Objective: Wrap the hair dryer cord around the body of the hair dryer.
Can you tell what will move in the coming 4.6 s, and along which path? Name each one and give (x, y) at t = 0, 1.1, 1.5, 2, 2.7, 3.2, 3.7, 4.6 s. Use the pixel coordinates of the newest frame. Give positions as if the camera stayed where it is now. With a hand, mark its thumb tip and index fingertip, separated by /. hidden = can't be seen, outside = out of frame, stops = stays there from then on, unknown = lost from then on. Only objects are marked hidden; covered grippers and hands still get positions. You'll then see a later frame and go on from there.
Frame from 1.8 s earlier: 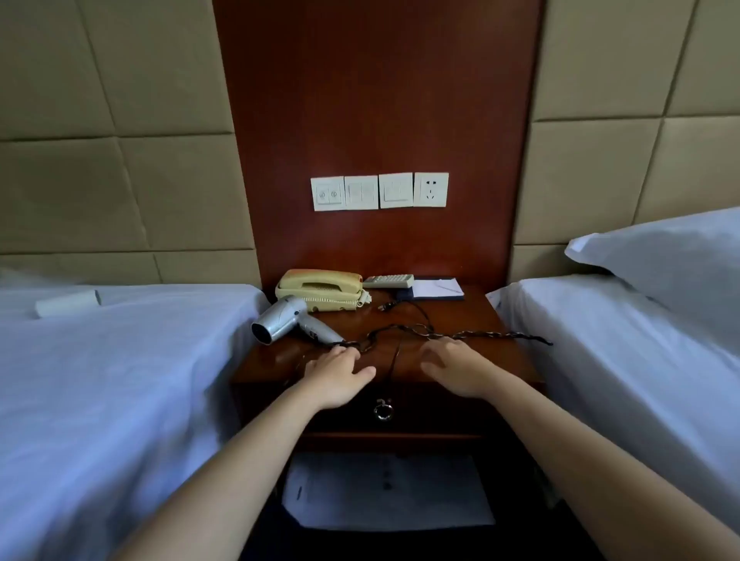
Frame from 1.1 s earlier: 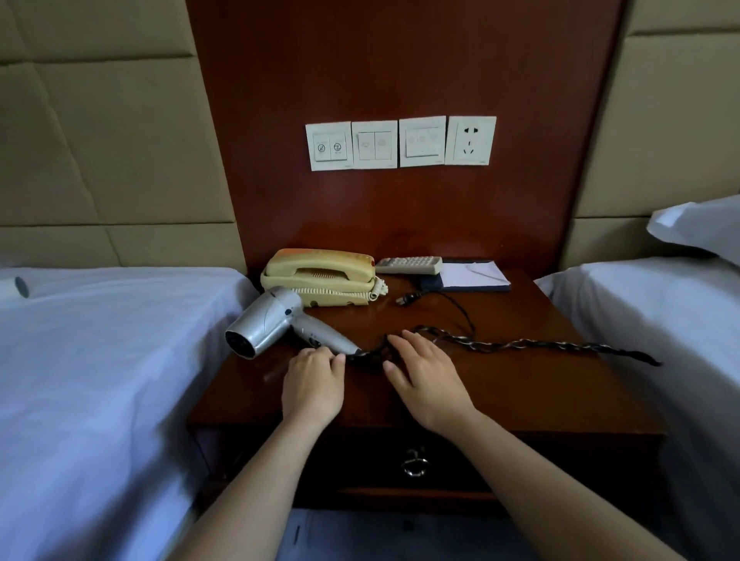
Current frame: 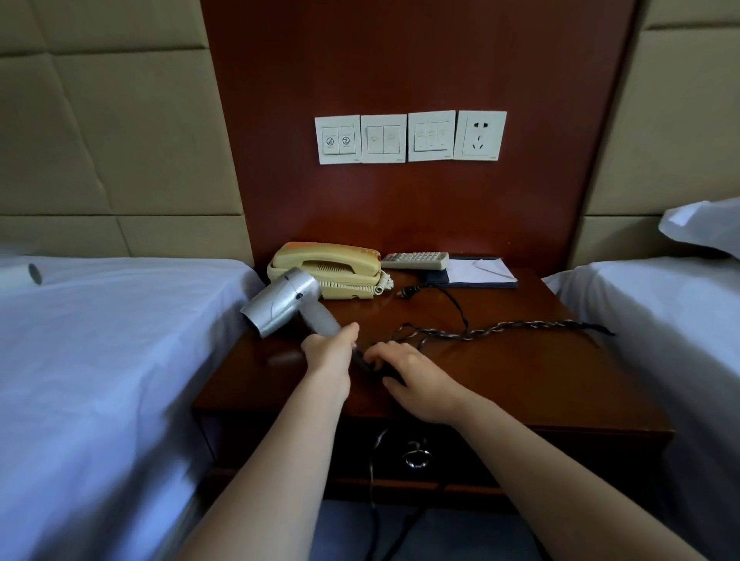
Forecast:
silver hair dryer: (303, 304) (265, 267) (268, 246) (292, 256) (271, 248) (258, 249) (255, 251) (257, 258)
black twisted power cord: (434, 333) (451, 290) (461, 266) (444, 286) (426, 328) (426, 315) (444, 277) (450, 270)
left hand: (356, 325)/(349, 336) (283, 318)/(272, 317) (292, 297)/(276, 300) (313, 297)/(301, 304) (293, 286)/(287, 296) (280, 292)/(270, 304) (269, 294)/(260, 303) (257, 311)/(244, 314)
right hand: (387, 378)/(363, 357) (445, 289)/(454, 290) (443, 214)/(462, 220) (396, 312)/(381, 265) (312, 375)/(291, 339) (353, 337)/(357, 339) (384, 304)/(392, 310) (418, 281)/(414, 276)

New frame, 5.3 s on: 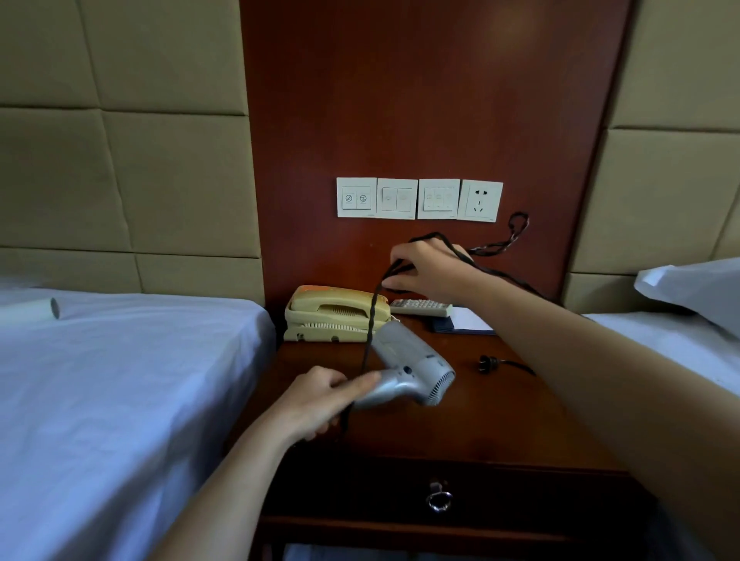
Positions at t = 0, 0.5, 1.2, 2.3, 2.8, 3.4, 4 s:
silver hair dryer: (399, 374) (394, 358) (366, 338) (364, 341) (366, 335) (336, 340) (337, 326)
black twisted power cord: (434, 239) (421, 299) (457, 266) (452, 343) (500, 277) (518, 305) (494, 362)
left hand: (377, 369)/(352, 406) (339, 357)/(331, 386) (307, 348)/(312, 381) (319, 343)/(322, 376) (302, 348)/(308, 376) (278, 362)/(286, 384) (310, 341)/(314, 375)
right hand: (380, 277)/(396, 272) (410, 261)/(426, 286) (497, 247)/(493, 249) (414, 323)/(417, 348) (499, 276)/(509, 288) (538, 290)/(541, 306) (489, 359)/(484, 352)

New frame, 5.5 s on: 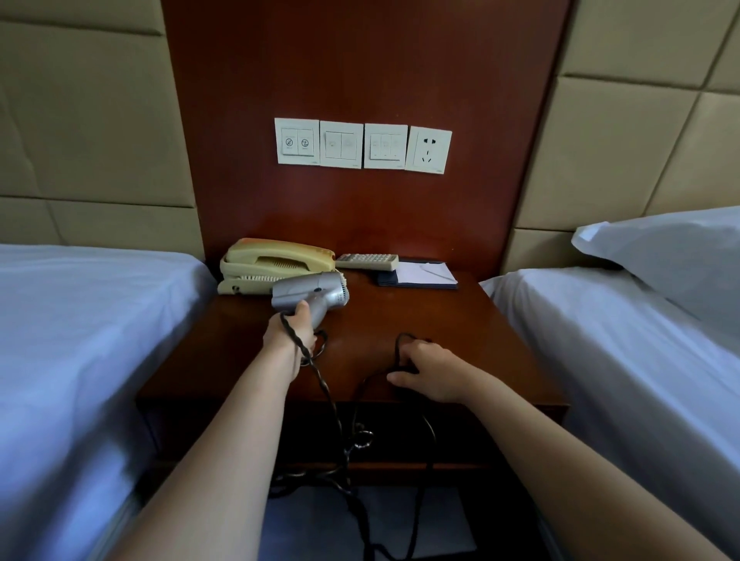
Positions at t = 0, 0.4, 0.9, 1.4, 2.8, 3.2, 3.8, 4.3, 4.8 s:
silver hair dryer: (312, 297) (302, 259) (274, 214) (273, 211) (339, 258) (341, 264) (324, 270) (362, 327) (399, 294)
black twisted power cord: (358, 434) (366, 374) (414, 212) (387, 135) (379, 361) (373, 380) (395, 295) (397, 287) (438, 338)
left hand: (303, 301)/(302, 319) (287, 266)/(295, 294) (265, 235)/(273, 268) (260, 231)/(268, 265) (337, 274)/(329, 296) (345, 277)/(338, 297) (305, 291)/(303, 317) (304, 312)/(297, 352) (320, 304)/(329, 345)
right hand: (386, 375)/(398, 370) (410, 281)/(418, 300) (480, 81)/(470, 102) outside (428, 331)/(434, 312) (372, 339)/(351, 384) (400, 291)/(436, 312) (407, 291)/(432, 301) (434, 306)/(441, 314)

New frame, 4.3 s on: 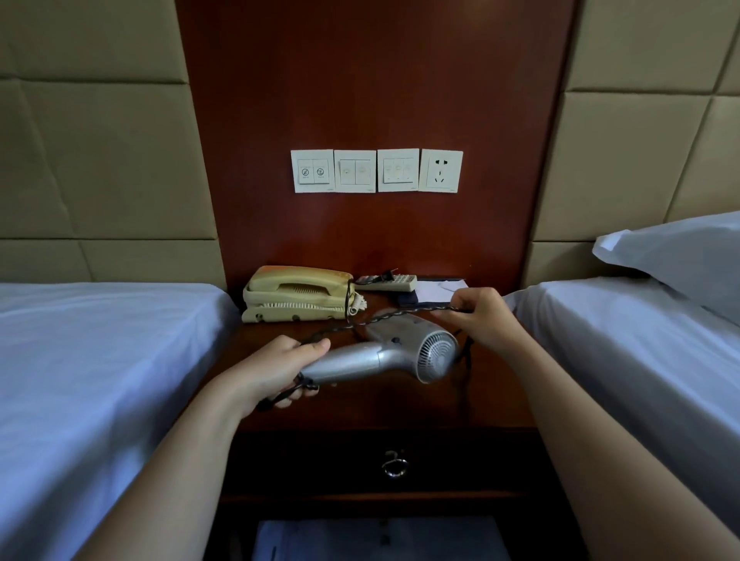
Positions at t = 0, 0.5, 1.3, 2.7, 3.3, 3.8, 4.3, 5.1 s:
silver hair dryer: (391, 350) (427, 317) (366, 285) (416, 319) (449, 391) (463, 397) (459, 398) (379, 295)
black twisted power cord: (422, 308) (467, 358) (454, 325) (447, 314) (454, 304) (465, 298) (461, 310) (418, 354)
left hand: (333, 339)/(326, 378) (349, 330)/(361, 372) (364, 329)/(350, 336) (367, 313)/(363, 333) (374, 340)/(365, 366) (371, 349)/(373, 376) (367, 354)/(366, 386) (314, 336)/(333, 317)
right hand: (432, 312)/(459, 321) (460, 326)/(469, 333) (456, 316)/(458, 322) (477, 325)/(479, 324) (477, 295)/(480, 299) (473, 301)/(470, 314) (475, 308)/(479, 307) (428, 358)/(446, 370)

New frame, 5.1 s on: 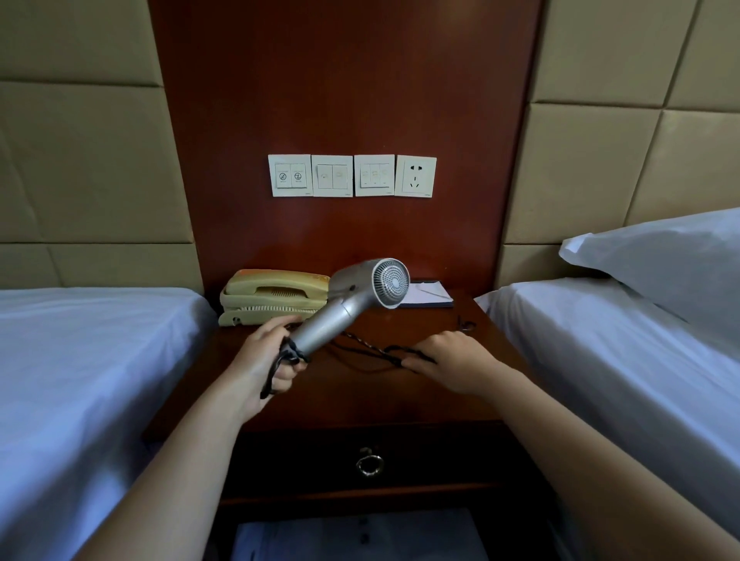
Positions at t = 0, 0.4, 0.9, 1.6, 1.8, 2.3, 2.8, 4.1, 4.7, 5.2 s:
silver hair dryer: (353, 297) (288, 281) (303, 300) (330, 325) (342, 335) (346, 357) (346, 351) (383, 356) (318, 307) (355, 314)
black twisted power cord: (391, 354) (364, 355) (376, 333) (405, 312) (417, 319) (417, 337) (417, 347) (389, 309) (380, 371) (378, 345)
left hand: (288, 337)/(307, 319) (266, 315)/(282, 332) (283, 319)/(283, 352) (300, 341)/(283, 363) (309, 352)/(300, 367) (317, 410)/(304, 391) (343, 395)/(321, 371) (339, 352)/(339, 385) (293, 320)/(319, 343) (342, 318)/(341, 346)
right hand: (400, 357)/(418, 368) (377, 357)/(385, 362) (386, 318)/(382, 327) (443, 282)/(460, 315) (462, 282)/(471, 316) (435, 291)/(426, 316) (413, 285)/(409, 307) (416, 299)/(438, 323) (392, 381)/(396, 382) (372, 326)/(367, 322)

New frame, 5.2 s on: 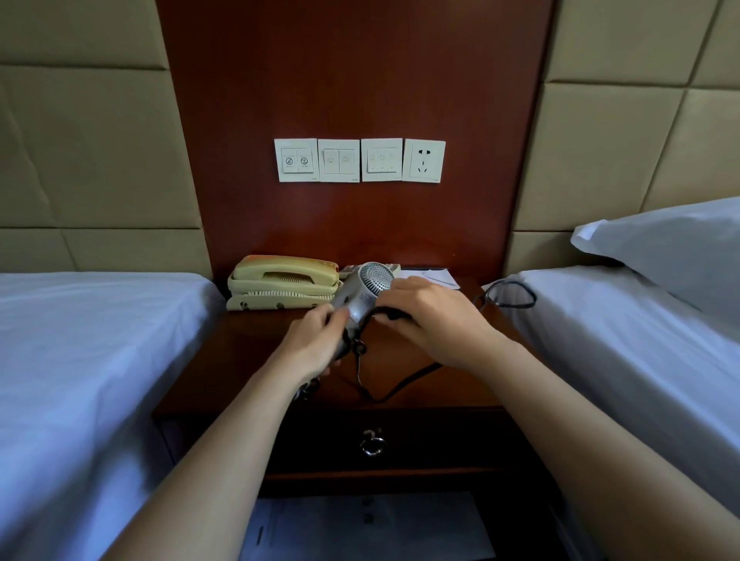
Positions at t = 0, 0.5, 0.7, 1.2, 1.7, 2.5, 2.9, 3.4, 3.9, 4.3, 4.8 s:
silver hair dryer: (360, 298) (358, 325) (379, 315) (381, 318) (354, 315) (299, 304) (313, 296) (356, 290) (373, 282) (362, 280) (360, 280)
black twisted power cord: (382, 330) (393, 328) (420, 317) (448, 313) (431, 275) (413, 283) (392, 326) (388, 362) (397, 351) (420, 324) (403, 304)
left hand: (346, 303)/(345, 330) (381, 316)/(372, 330) (373, 321)/(362, 325) (356, 318)/(344, 339) (329, 316)/(317, 339) (280, 308)/(275, 331) (301, 299)/(304, 316) (351, 292)/(345, 307) (371, 287)/(366, 307) (365, 291)/(356, 297) (350, 295)/(340, 309)
right hand: (375, 310)/(370, 307) (358, 309)/(363, 321) (397, 282)/(398, 319) (422, 283)/(427, 295) (459, 255)/(458, 280) (453, 252)/(457, 267) (422, 297)/(429, 310) (403, 308)/(397, 312) (379, 331)/(383, 353) (404, 310)/(406, 333) (410, 291)/(429, 311)

